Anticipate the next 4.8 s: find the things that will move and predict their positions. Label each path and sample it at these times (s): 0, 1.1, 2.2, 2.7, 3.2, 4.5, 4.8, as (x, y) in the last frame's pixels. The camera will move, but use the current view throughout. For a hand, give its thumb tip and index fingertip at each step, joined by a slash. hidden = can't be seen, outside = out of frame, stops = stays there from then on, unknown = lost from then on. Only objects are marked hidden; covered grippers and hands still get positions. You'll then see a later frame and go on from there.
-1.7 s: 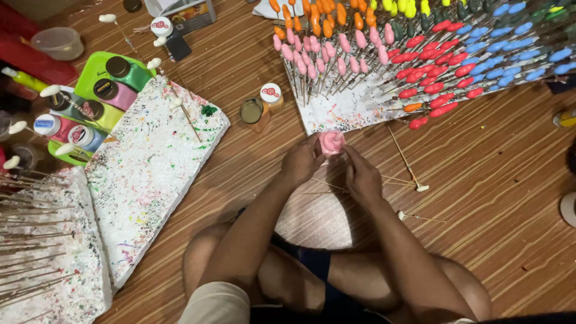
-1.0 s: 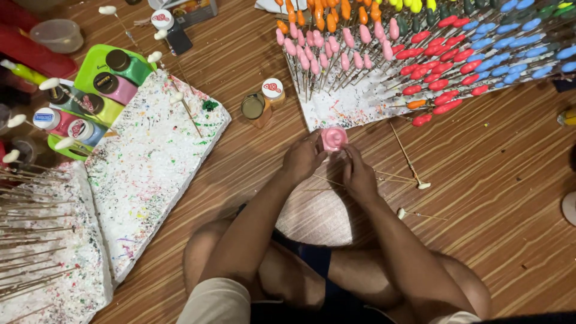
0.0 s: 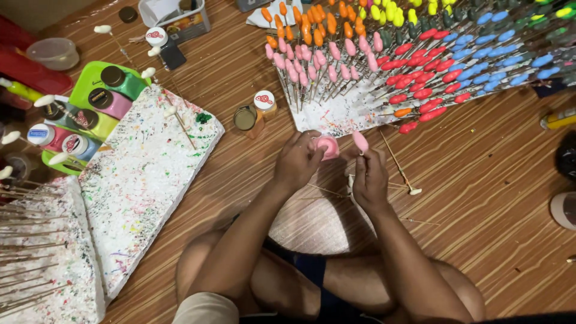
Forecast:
stick with pink oval head: (362, 151) (353, 168) (332, 140) (337, 149) (342, 159) (347, 165) (347, 165)
orange-banded stick with white oval head: (397, 162) (397, 162) (403, 161) (441, 179) (446, 183) (439, 189) (439, 189)
left hand: (323, 150)/(318, 136) (340, 169)/(340, 160) (325, 148)/(329, 140) (328, 161)/(336, 151) (335, 168)/(341, 162) (344, 174)/(351, 170) (343, 174)/(350, 169)
right hand: (358, 157)/(352, 150) (343, 162)/(339, 160) (405, 165)/(397, 147) (449, 173)/(425, 149) (423, 172)/(406, 165) (398, 178)/(393, 173) (397, 178)/(392, 173)

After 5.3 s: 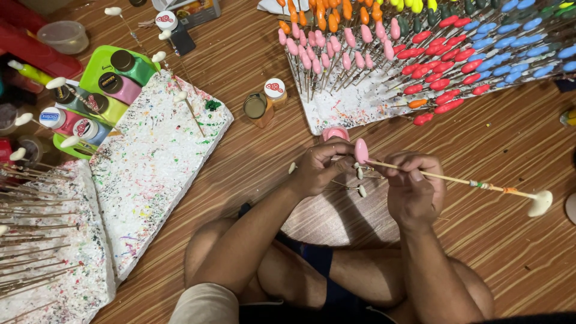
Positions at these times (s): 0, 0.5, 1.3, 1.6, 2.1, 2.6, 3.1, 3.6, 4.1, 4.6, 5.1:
stick with pink oval head: (359, 156) (357, 150) (342, 123) (310, 102) (287, 87) (288, 82) (290, 79) (292, 84) stops
orange-banded stick with white oval head: (455, 179) (461, 175) (465, 172) (428, 155) (394, 122) (387, 121) (382, 125) (383, 119) (383, 119) (384, 120) (384, 133)
left hand: (354, 163)/(361, 158) (350, 160)/(358, 153) (333, 136)/(341, 129) (311, 119)/(310, 106) (294, 94)/(298, 89) (292, 89)/(295, 85) (292, 87)/(297, 84) (292, 91)/(297, 88) (295, 90)/(298, 87) (292, 105)/(290, 93) (321, 148)/(320, 131)
right hand: (417, 173)/(410, 167) (429, 164)/(419, 158) (428, 152)/(419, 146) (395, 135)/(388, 132) (373, 126)/(373, 126) (364, 121)/(365, 120) (363, 123)/(364, 123) (364, 123)/(366, 123) (365, 124)/(365, 123) (364, 125)/(368, 128) (367, 147)/(374, 158)

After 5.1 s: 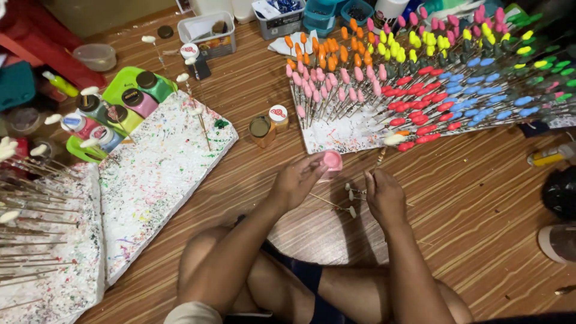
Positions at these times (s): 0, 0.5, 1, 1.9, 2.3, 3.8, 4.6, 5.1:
orange-banded stick with white oval head: (380, 162) (343, 165) (350, 168) (351, 176) (350, 178) (395, 165) stops
left hand: (324, 170)/(324, 155) (349, 151)/(348, 143) (358, 157)/(357, 147) (359, 155)/(362, 149) (352, 147)/(358, 146) (335, 144)/(341, 134) (323, 144)/(328, 137) (325, 147)/(330, 140)
right hand: (365, 173)/(371, 184) (334, 181)/(337, 188) (352, 169)/(350, 166) (358, 169)/(351, 167) (359, 168)/(352, 165) (429, 157)/(420, 152) (413, 175)/(412, 170) (409, 170)/(409, 172)

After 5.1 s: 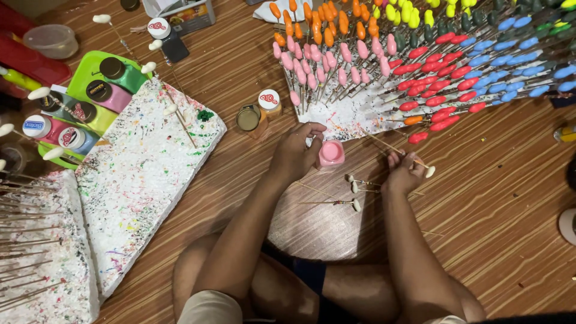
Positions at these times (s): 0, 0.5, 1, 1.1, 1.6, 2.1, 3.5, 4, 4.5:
orange-banded stick with white oval head: (399, 152) (401, 155) (402, 155) (401, 155) (399, 155) (396, 192) (349, 186) (403, 165) (387, 184)
left hand: (321, 143)/(326, 134) (322, 143)/(326, 135) (322, 146)/(327, 138) (323, 148)/(326, 139) (312, 170)/(319, 158) (325, 180)/(336, 165) (347, 196)/(351, 175) (362, 214)/(352, 209) (357, 218)/(354, 199)
right hand: (416, 154)/(416, 156) (420, 155)/(417, 163) (419, 156)/(416, 165) (417, 156)/(413, 163) (408, 157)/(407, 157) (390, 178)/(384, 174) (331, 193)/(349, 165) (393, 161)/(395, 150) (470, 184)/(406, 147)

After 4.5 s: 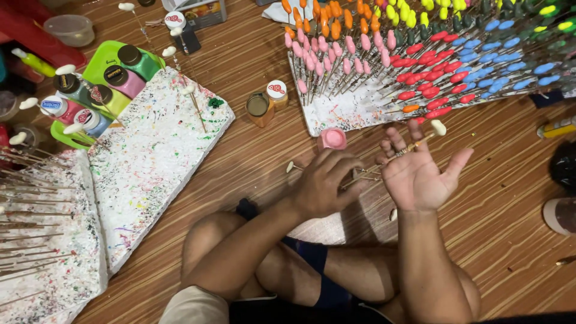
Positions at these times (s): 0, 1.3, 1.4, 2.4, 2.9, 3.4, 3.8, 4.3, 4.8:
orange-banded stick with white oval head: (392, 158) (356, 181) (361, 179) (381, 161) (376, 167) (382, 168) (384, 160) (350, 180) (361, 171)
left hand: (365, 187)/(362, 170) (346, 191)/(341, 188) (346, 194)/(339, 193) (366, 180)/(361, 161) (373, 189)/(362, 185) (351, 163)/(355, 162) (322, 159)/(333, 143) (338, 148)/(342, 146) (328, 138)/(339, 139)
right hand: (469, 156)/(410, 123) (335, 180)/(339, 174) (334, 177)/(339, 176) (438, 157)/(394, 153) (419, 158)/(382, 161) (423, 150)/(393, 155) (394, 148)/(372, 138) (355, 172)/(351, 142) (351, 164)/(346, 158)

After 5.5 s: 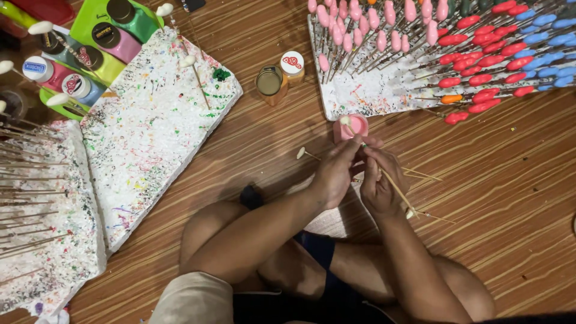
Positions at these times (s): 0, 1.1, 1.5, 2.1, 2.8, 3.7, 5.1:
orange-banded stick with white oval head: (378, 165) (381, 137) (381, 137) (395, 150) (376, 151) (370, 144) (368, 141)
left hand: (357, 133)/(374, 136) (347, 151)/(362, 161) (338, 161)/(354, 158) (362, 138)/(368, 140) (368, 142)/(371, 141) (348, 146)/(341, 119) (343, 141)/(339, 123)
right hand: (371, 156)/(366, 149) (372, 132)/(367, 130) (371, 132)/(366, 131) (387, 142)/(379, 137) (374, 153)/(378, 135) (371, 152)/(367, 139) (370, 150)/(368, 137)

